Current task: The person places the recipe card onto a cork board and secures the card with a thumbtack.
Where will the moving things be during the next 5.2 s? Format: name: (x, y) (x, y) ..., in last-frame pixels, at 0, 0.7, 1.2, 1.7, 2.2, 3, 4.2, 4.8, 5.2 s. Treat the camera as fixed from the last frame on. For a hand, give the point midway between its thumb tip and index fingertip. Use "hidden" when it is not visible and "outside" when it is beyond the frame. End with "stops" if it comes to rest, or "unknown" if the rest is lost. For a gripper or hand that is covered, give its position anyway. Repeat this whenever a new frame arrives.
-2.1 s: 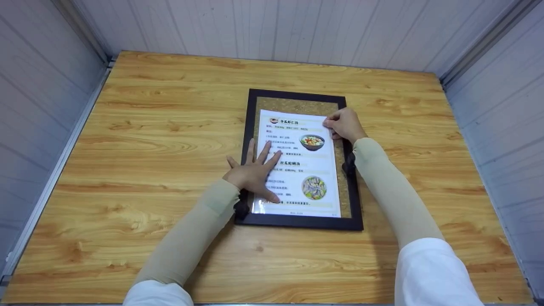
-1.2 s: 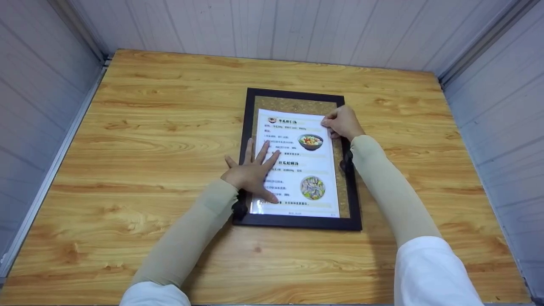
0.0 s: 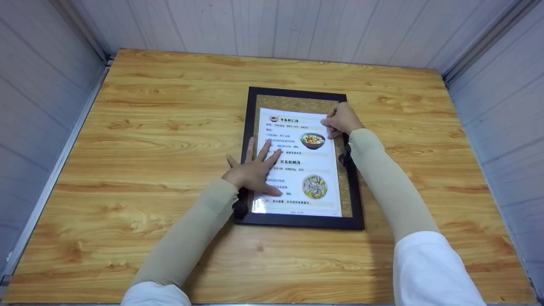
metal thumbtack: hidden hidden hidden hidden hidden hidden (272, 193) (263, 201) (261, 203)
right hand: (321, 122) (321, 124) (324, 126) (356, 149) (372, 164) (348, 156) (269, 193) (260, 198) (260, 200)

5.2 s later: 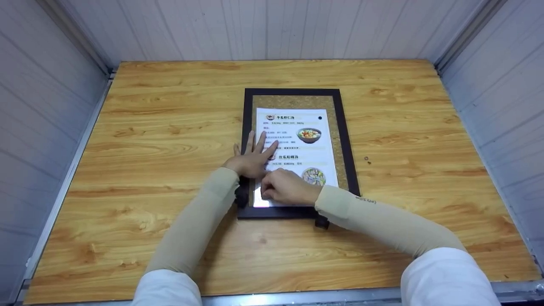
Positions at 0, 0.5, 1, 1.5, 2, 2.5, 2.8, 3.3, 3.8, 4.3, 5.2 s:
right hand: (260, 194) (261, 197) (262, 196) (261, 197) (261, 198) (260, 198) (260, 198) (260, 198) (266, 207) stops

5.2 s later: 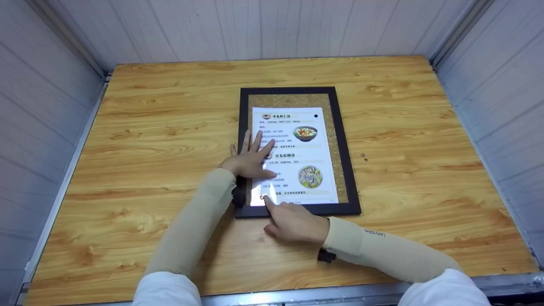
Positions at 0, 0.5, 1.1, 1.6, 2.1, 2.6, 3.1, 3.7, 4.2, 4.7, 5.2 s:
metal thumbtack: (366, 159) (366, 159) hidden hidden (366, 159) (366, 159) (367, 159) hidden hidden (345, 160) (332, 171)
right hand: (262, 210) (279, 192) (330, 163) (360, 155) (362, 157) (363, 157) (364, 159) (363, 161) (360, 156) (344, 160) (333, 171)

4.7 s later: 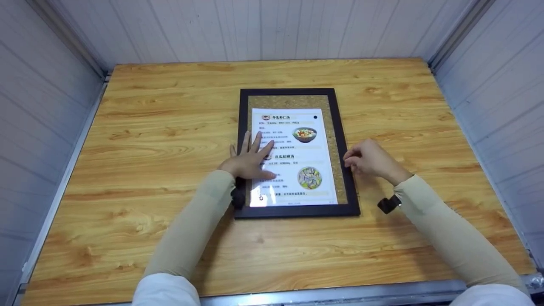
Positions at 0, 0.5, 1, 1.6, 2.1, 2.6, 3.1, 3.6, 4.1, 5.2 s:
metal thumbtack: (344, 161) (331, 172) (329, 182) (326, 195) (326, 195) (325, 195) hidden hidden hidden (327, 196)
right hand: (344, 161) (332, 172) (328, 182) (324, 194) (324, 193) (323, 193) (323, 193) (323, 193) (325, 190) (349, 154)

